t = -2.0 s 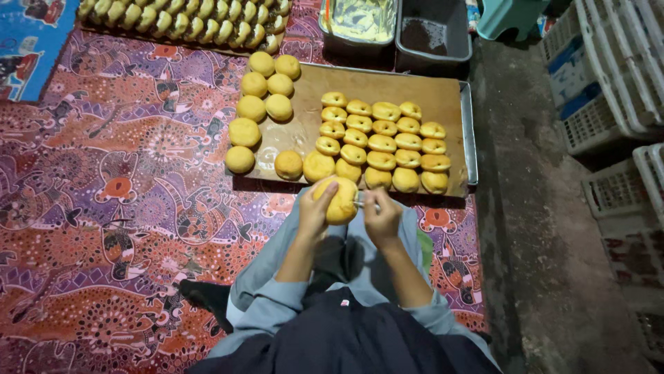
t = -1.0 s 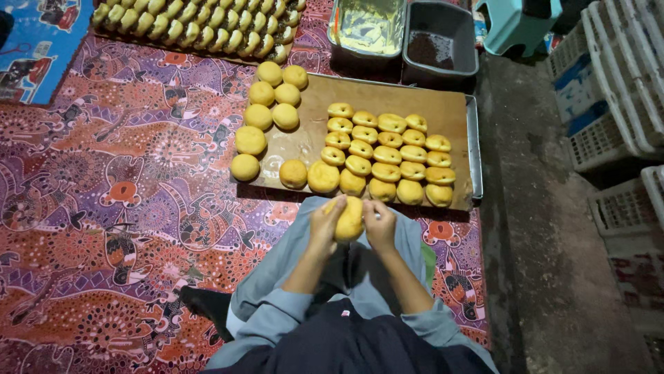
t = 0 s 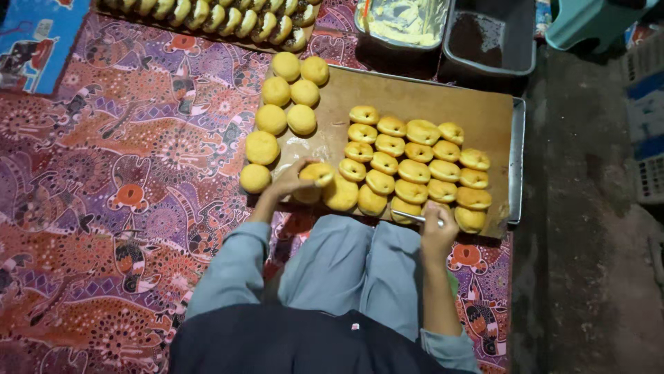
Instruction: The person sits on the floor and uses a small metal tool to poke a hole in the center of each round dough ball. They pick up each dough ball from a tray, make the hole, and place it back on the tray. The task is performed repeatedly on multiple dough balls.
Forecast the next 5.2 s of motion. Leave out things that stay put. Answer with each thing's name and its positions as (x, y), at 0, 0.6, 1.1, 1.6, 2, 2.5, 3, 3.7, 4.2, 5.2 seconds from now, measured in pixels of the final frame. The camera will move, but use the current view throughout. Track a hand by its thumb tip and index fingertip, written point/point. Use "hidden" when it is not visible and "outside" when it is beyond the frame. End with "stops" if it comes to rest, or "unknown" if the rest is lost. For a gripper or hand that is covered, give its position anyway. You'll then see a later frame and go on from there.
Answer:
small metal poking tool: (415, 217) (435, 232) (416, 225) (398, 219) (407, 263) (399, 269) hidden hidden (415, 210) (388, 231)
round yellow dough ball: (301, 119) (301, 119) (330, 128) (360, 200) (375, 246) (373, 258) (371, 254) (354, 221) (325, 144) (328, 142)
round yellow dough ball: (305, 93) (305, 93) (305, 93) (305, 93) (305, 93) (305, 93) (305, 93) (305, 93) (305, 93) (318, 86)
left hand: (315, 183)/(317, 163) (317, 149)/(315, 139) (338, 131)/(322, 116) (346, 190)/(354, 175) (389, 249)/(386, 225) (367, 239)/(370, 230) (369, 233)/(371, 229) (365, 240)/(348, 204) (321, 151)/(322, 135) (326, 90)/(316, 77)
right hand: (432, 206)/(425, 211) (451, 220)/(442, 230) (429, 216)/(423, 219) (408, 220)/(410, 220) (402, 246)/(401, 251) (410, 258)/(407, 260) (392, 242)/(392, 244) (367, 203)/(369, 209) (429, 199)/(425, 208) (398, 220)/(397, 226)

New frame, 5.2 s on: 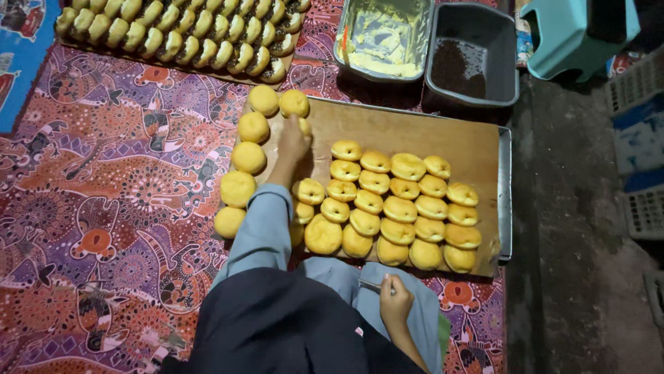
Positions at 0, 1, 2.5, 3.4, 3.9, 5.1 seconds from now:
small metal poking tool: (377, 288) (385, 356) hidden (420, 281) (398, 302) (385, 270)
round yellow dough ball: (301, 129) (340, 342) outside (315, 175) (321, 166) (321, 166)
round yellow dough ball: (294, 104) (294, 104) (294, 104) (294, 104) (294, 104) (320, 194)
left hand: (309, 134)/(298, 120) (350, 323)/(351, 292) (371, 336)/(372, 319) (322, 179)/(325, 160) (316, 153)/(319, 135) (306, 189)/(307, 175)
right hand: (386, 275)/(386, 281) (393, 348)/(396, 355) (396, 342)/(395, 346) (439, 269)/(435, 279) (414, 291)/(412, 298) (392, 267)/(390, 270)

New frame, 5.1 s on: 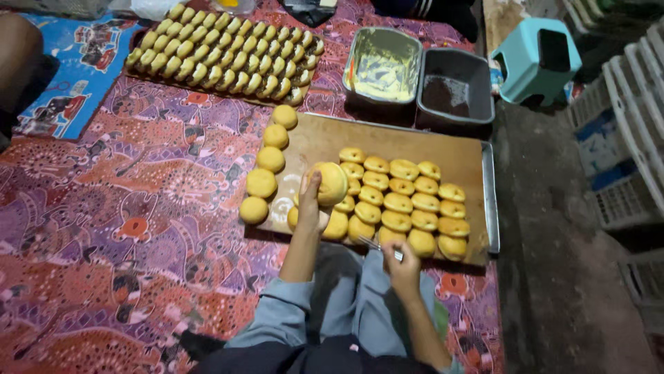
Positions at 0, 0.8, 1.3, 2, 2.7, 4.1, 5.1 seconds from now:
small metal poking tool: (380, 248) (388, 285) (388, 295) (388, 263) hidden hidden (370, 313)
round yellow dough ball: (327, 184) (352, 266) (358, 290) (364, 260) (362, 281) (348, 298) (326, 165)
left hand: (317, 175)/(317, 167) (359, 252)/(361, 238) (365, 270)/(369, 261) (361, 243)/(365, 240) (358, 261)/(362, 261) (356, 321)/(351, 277) (318, 165)/(328, 152)
right hand: (385, 245)/(384, 249) (394, 275)/(398, 283) (391, 281)/(389, 287) (391, 252)/(389, 252) (381, 262)/(384, 271) (360, 284)/(364, 292) (378, 303)/(381, 310)

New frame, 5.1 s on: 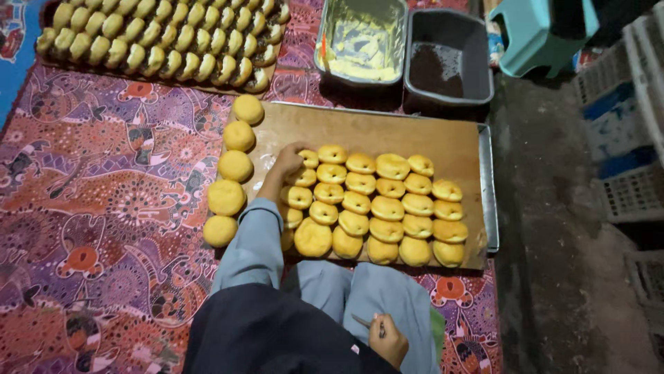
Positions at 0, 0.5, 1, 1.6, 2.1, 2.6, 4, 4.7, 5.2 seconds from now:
small metal poking tool: (368, 325) (366, 327) (364, 334) (376, 321) (365, 324) (367, 333) (351, 292) (362, 369) (363, 357)
round yellow dough ball: (219, 231) (219, 231) (219, 231) (228, 233) (238, 242) (301, 266) (287, 287) outside (329, 368)
left hand: (298, 160)/(309, 144) (251, 220)/(244, 207) (284, 224)/(273, 209) (246, 236)/(207, 233) (234, 235)/(220, 233) (289, 247)/(289, 240) (277, 272)/(274, 256) (344, 343)/(337, 316) (327, 318)/(333, 304)
right hand: (376, 314)/(379, 320) (375, 317)/(376, 323) (373, 323)/(374, 330) (388, 313)/(387, 319) (377, 317)/(373, 328) (378, 326)/(374, 335) (358, 291)/(355, 292) (366, 355)/(368, 362) (371, 347)/(373, 352)

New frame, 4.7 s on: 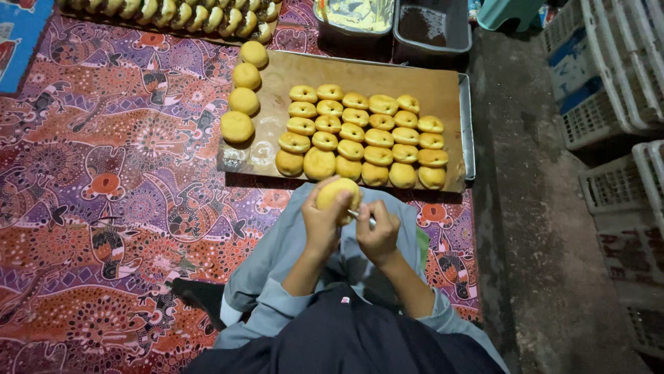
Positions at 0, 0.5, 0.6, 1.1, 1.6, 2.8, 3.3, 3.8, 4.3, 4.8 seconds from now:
small metal poking tool: (360, 217) (360, 211) (362, 212) (365, 212) hidden (381, 200) (375, 201) (353, 174) (368, 202) (369, 229)
round yellow dough ball: (338, 199) (334, 205) (338, 206) (337, 209) (290, 181) (259, 150) stops
large round yellow dough ball: (237, 127) (237, 127) (237, 127) (237, 127) (237, 127) (237, 127) (250, 117) (311, 174) (338, 196) (327, 217)
left hand: (346, 192)/(340, 177) (331, 189)/(335, 183) (332, 191)/(335, 186) (336, 193)/(339, 190) (299, 194)/(294, 171) (270, 165)/(247, 150) (257, 121)/(236, 112) (296, 166)/(302, 147) (337, 190)/(340, 167) (309, 204)/(334, 185)
right hand: (363, 204)/(365, 213) (367, 202)/(369, 208) (369, 201)/(369, 208) (355, 198)/(356, 203) (344, 171)/(346, 177) (391, 190)/(388, 200) (384, 191)/(383, 195) (358, 175)/(359, 175) (368, 192)/(372, 196) (377, 240)/(384, 231)

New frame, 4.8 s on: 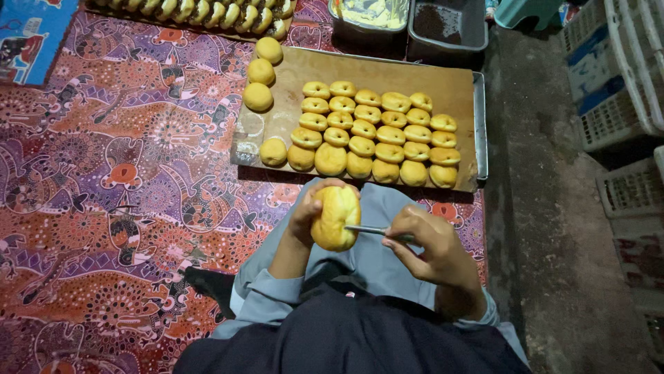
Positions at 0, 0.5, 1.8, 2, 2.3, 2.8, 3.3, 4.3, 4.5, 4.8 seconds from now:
small metal poking tool: (376, 231) hidden (386, 222) (407, 229) (398, 211) (386, 188) (405, 182) (397, 182) (369, 180) (348, 153)
large round yellow dough ball: (335, 217) (357, 223) (367, 217) (366, 219) (364, 220) (324, 180) (277, 129) (272, 124) stops
round yellow dough ball: (257, 97) (257, 97) (257, 97) (257, 97) (257, 97) (257, 97) (257, 97) (259, 95) (280, 98) (297, 139)
left hand: (317, 204)/(343, 186) (351, 211)/(366, 193) (378, 243)/(373, 191) (370, 246)/(372, 191) (370, 251)/(375, 193) (332, 207)/(326, 175) (279, 144)/(286, 128) (268, 103)/(243, 86) (283, 103)/(257, 88) (277, 134)/(278, 125)
right hand: (384, 242)/(390, 233) (379, 240)/(377, 229) (386, 223)/(395, 214) (412, 228)/(421, 224) (373, 231)/(382, 221) (392, 185)/(398, 185) (411, 177)/(415, 180) (395, 185)/(404, 180) (372, 183)/(382, 183) (350, 152)/(352, 154)

